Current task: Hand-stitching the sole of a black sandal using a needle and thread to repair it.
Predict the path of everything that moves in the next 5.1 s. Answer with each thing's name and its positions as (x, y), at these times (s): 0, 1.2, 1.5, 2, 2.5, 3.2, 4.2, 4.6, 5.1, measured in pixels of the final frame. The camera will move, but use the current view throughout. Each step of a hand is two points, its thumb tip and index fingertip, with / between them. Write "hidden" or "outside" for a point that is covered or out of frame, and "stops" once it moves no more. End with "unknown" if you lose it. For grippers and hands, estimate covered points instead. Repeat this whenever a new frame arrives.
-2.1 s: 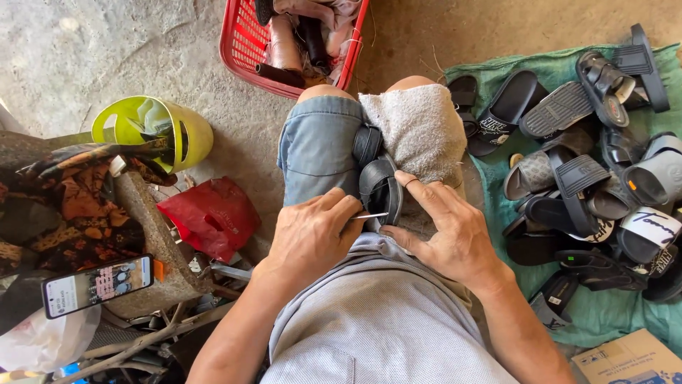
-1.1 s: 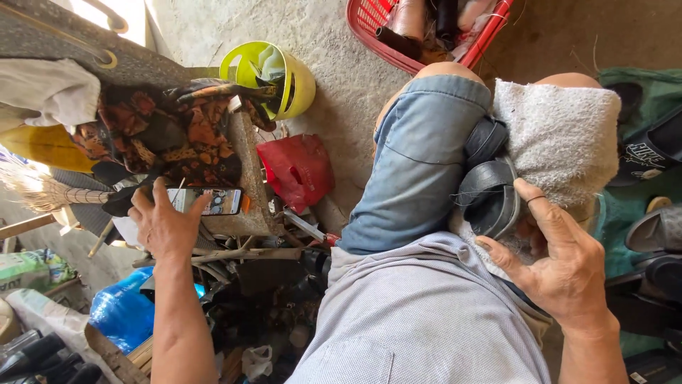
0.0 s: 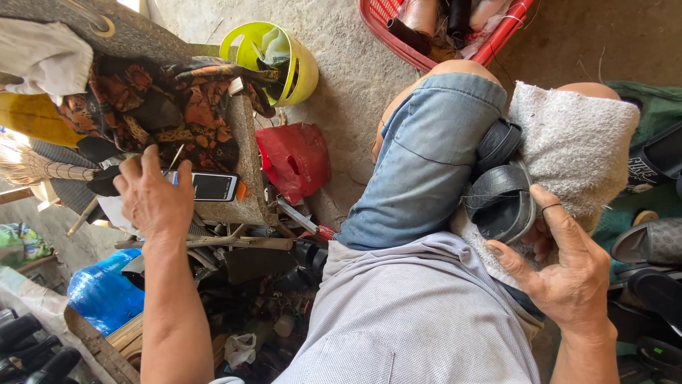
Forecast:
black strap sandal: (501, 187) (501, 187) (506, 186) (520, 183) (524, 183) (521, 185) (512, 181) (507, 184) (503, 182)
stitching awl needle: (175, 159) (166, 174) (284, 174) (472, 213) (495, 233) (511, 222) (309, 104) (495, 239) (489, 254)
left hand: (190, 164)/(152, 146) (162, 186)/(148, 166) (276, 180)/(276, 154) (469, 186)/(475, 185) (495, 208)/(495, 196) (500, 203)/(504, 199) (309, 105)/(292, 86) (467, 217)/(472, 205) (464, 235)/(511, 210)
right hand: (494, 244)/(537, 191) (495, 244)/(538, 191) (501, 243)/(545, 189) (524, 241)/(565, 197) (523, 238)/(547, 221) (521, 238)/(549, 220) (515, 235)/(551, 241) (551, 227)/(563, 239) outside/(677, 276)

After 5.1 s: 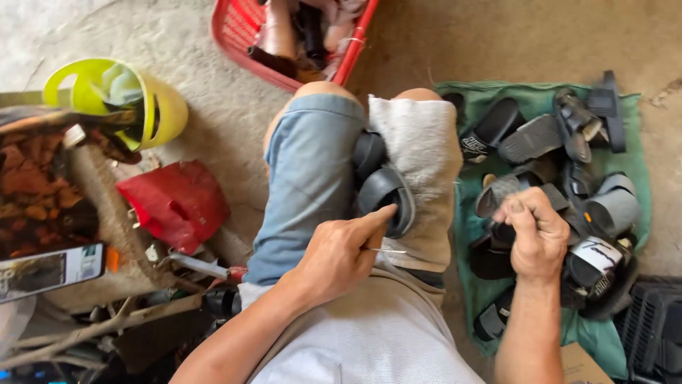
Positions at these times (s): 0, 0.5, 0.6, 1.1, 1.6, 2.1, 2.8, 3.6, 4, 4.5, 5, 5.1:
black strap sandal: (380, 185) (391, 183) (393, 180) (395, 182) (414, 186) (411, 184) (416, 180) (412, 182) (415, 181) (414, 180) (390, 170) (391, 172)
stitching awl needle: (387, 251) (414, 255) (420, 253) (427, 253) (385, 198) (445, 212) (444, 189) (450, 201) (454, 199) (453, 200) (393, 185) (389, 188)
left hand: (363, 240)/(393, 208) (394, 235)/(417, 206) (397, 237)/(422, 204) (406, 234)/(426, 203) (366, 231)/(381, 192) (406, 238)/(432, 215) (406, 219)/(430, 191) (406, 228)/(435, 202) (415, 224)/(440, 201) (415, 225)/(440, 201) (360, 202)/(391, 185) (356, 202)/(391, 185)
right hand: (517, 206)/(512, 225) (416, 229)/(434, 210) (423, 229)/(441, 226) (429, 227)/(452, 255) (464, 217)/(458, 250) (460, 228)/(467, 254) (470, 214)/(458, 250) (471, 220)/(463, 249) (471, 220)/(466, 250) (468, 221)/(463, 238) (387, 208)/(406, 205) (399, 211)/(407, 202)

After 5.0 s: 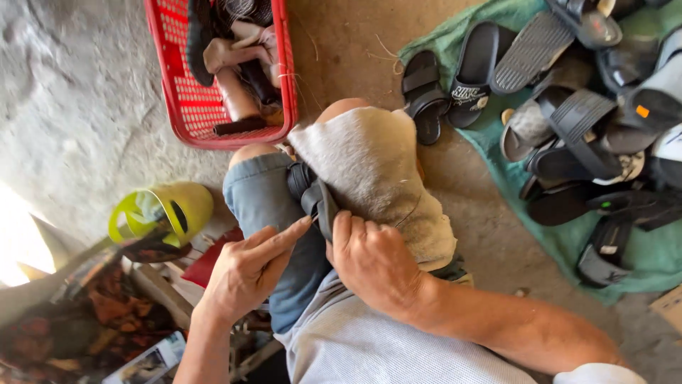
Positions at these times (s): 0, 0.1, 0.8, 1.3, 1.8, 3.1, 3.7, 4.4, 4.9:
black strap sandal: (315, 199) (316, 202) (315, 203) (297, 229) (311, 220) (313, 211) (298, 224) (312, 227) (311, 226)
stitching awl needle: (313, 219) (314, 221) (319, 210) (285, 238) hidden hidden (301, 237) (290, 253) (312, 246)
left hand: (290, 248)/(306, 222) (289, 247)/(307, 221) (293, 230)/(314, 214) (269, 245)/(274, 241) (321, 232)/(311, 229) (325, 228)/(317, 225) (307, 254)/(294, 233) (298, 258)/(279, 265) (299, 245)/(297, 223)
right hand: (329, 235)/(346, 225) (340, 234)/(347, 221) (317, 246)/(337, 219) (480, 152)/(485, 131) (380, 220)/(375, 216) (372, 227)/(356, 194) (357, 230)/(343, 221) (413, 249)/(405, 265) (321, 270)/(334, 210)

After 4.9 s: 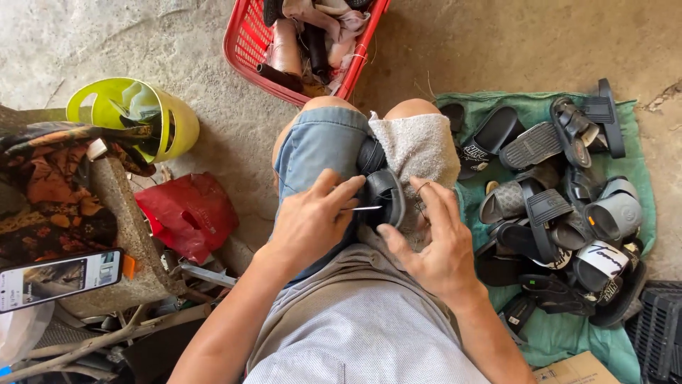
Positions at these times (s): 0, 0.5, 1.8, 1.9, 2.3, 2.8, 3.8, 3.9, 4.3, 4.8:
black strap sandal: (380, 189) (394, 186) (395, 180) (394, 180) (395, 182) (391, 187) stops
stitching awl needle: (363, 209) (389, 201) (403, 218) (407, 224) hidden hidden hidden hidden hidden hidden
left hand: (348, 204)/(361, 182) (362, 198)/(376, 177) (397, 201)/(389, 201) (397, 200)/(389, 208) (343, 267)/(334, 271) outside outside outside outside (24, 285)/outside
right hand: (385, 230)/(415, 183) (420, 214)/(426, 208) (415, 212)/(429, 216) (414, 212)/(428, 216) (418, 213)/(438, 221) stops

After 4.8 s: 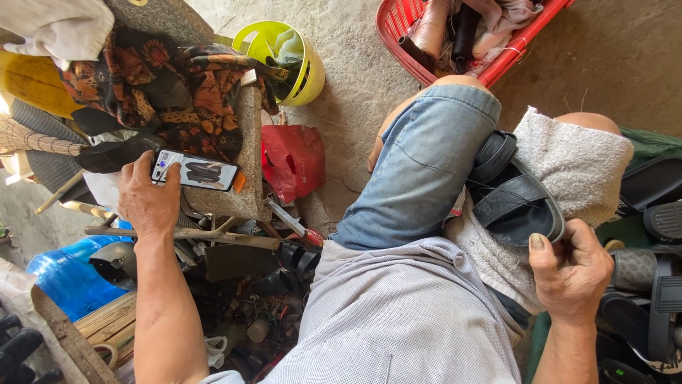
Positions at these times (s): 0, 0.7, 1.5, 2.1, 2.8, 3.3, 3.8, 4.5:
black strap sandal: (513, 193) (511, 191) (516, 195) (529, 194) (515, 191) (503, 189) (505, 186) (515, 188)
stitching awl needle: hidden hidden hidden (473, 237) (507, 244) (501, 243) (511, 249) (542, 248)
left hand: (176, 165)/(151, 151) (171, 162)/(152, 152) (392, 174)/(401, 162) (484, 219)/(505, 219) (485, 217)/(512, 200) (482, 205)/(485, 212) (494, 223)/(506, 220) (522, 228)/(526, 227)
right hand: (538, 237)/(554, 254) (537, 236)/(555, 255) (542, 240)/(547, 246) (558, 248)/(579, 275) (585, 234)/(620, 220) (640, 287)/(610, 297) (547, 228)/(549, 227) (530, 250)/(564, 270)

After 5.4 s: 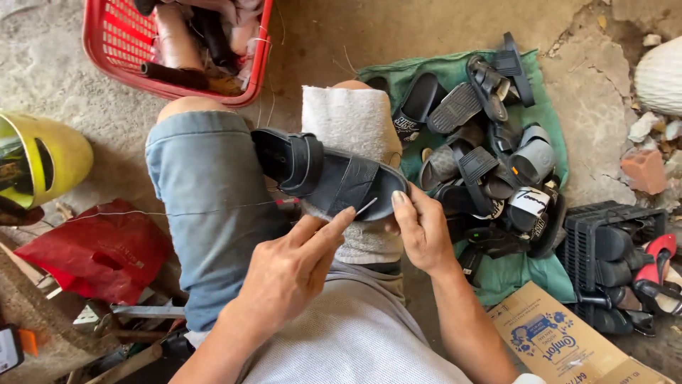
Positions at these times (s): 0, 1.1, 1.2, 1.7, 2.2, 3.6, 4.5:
black strap sandal: (332, 176) (333, 175) (328, 173) (323, 167) (316, 184) (306, 193) (300, 198)
stitching awl needle: (364, 207) (378, 190) (362, 189) (337, 179) (312, 186) hidden hidden
left hand: (330, 241)/(347, 209) (339, 226)/(363, 193) (324, 227)/(348, 191) (298, 203)/(333, 179) (281, 196)/(307, 181) (308, 192)/(291, 197) (306, 222)/(279, 204)
right hand: (397, 195)/(389, 212) (376, 208)/(379, 203) (357, 212)/(375, 208) (343, 199)/(354, 202) (312, 235)/(335, 205) (344, 198)/(336, 184) (355, 214)/(316, 186)

